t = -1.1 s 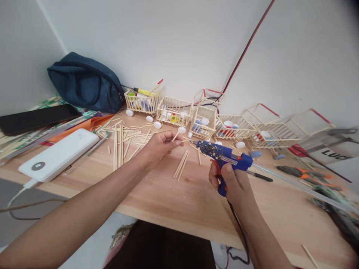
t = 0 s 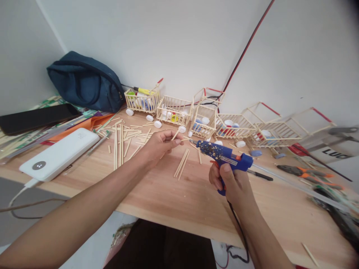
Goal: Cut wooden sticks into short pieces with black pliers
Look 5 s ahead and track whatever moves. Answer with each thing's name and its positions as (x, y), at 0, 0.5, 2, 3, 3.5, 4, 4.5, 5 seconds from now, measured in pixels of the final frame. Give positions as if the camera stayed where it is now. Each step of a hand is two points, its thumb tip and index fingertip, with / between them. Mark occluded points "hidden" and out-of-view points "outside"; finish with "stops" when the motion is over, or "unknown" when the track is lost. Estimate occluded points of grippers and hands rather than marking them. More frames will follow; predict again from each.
blue hot glue gun: (224, 156) (224, 156) (225, 156) (241, 151) (252, 150) (242, 150) (251, 148) (251, 150)
long wooden stick: (171, 141) (171, 141) (171, 141) (175, 148) (181, 150) (206, 157) (187, 152) (190, 152)
short wooden stick: (184, 139) (184, 139) (184, 139) (190, 140) (195, 141) (219, 142) (219, 144) (215, 147)
left hand: (186, 140)/(183, 140) (186, 140)/(183, 141) (187, 140)/(183, 141) (191, 145)/(188, 143) (201, 148)/(192, 148) (232, 149)/(218, 151) (198, 153)/(200, 145) (199, 148)/(198, 152)
right hand: (222, 164)/(217, 178) (223, 163)/(218, 179) (223, 163)/(220, 179) (218, 155)/(216, 156) (229, 150)/(226, 148) (220, 153)/(218, 151) (226, 151)/(226, 150) (224, 151)/(224, 154)

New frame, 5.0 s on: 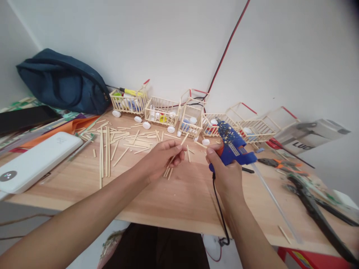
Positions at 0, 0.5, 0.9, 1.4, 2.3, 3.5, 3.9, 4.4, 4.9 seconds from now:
blue hot glue gun: (232, 146) (226, 146) (225, 146) (224, 146) (223, 145) (221, 146) stops
long wooden stick: (177, 152) (180, 157) (182, 156) (181, 156) (182, 157) (181, 159) stops
short wooden stick: (201, 145) (198, 146) (197, 146) (197, 146) (197, 147) (195, 149) stops
left hand: (186, 147)/(186, 151) (190, 152)/(191, 153) (190, 153)/(191, 154) (190, 153)/(190, 154) (190, 154)/(189, 155) (192, 157)/(186, 156) stops
right hand: (209, 148)/(210, 151) (207, 150)/(207, 152) (205, 149)/(206, 152) (204, 149)/(206, 153) (204, 149)/(206, 153) (202, 150)/(206, 155) stops

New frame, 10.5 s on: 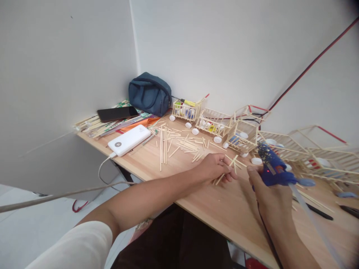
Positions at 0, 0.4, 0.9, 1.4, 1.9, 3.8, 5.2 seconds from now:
long wooden stick: (227, 170) (227, 170) (229, 170) (229, 171) (230, 170) (229, 167) (235, 171)
left hand: (233, 170)/(231, 168) (236, 169)/(232, 168) (239, 170)/(233, 168) (243, 171)/(232, 168) (243, 172)/(233, 168) (240, 167)/(235, 165) (249, 174)/(240, 170)
right hand: (252, 168)/(253, 174) (252, 167)/(254, 171) (255, 166)/(255, 171) (255, 166)/(254, 171) (256, 166)/(255, 172) (253, 167)/(248, 163) (256, 166)/(254, 170)

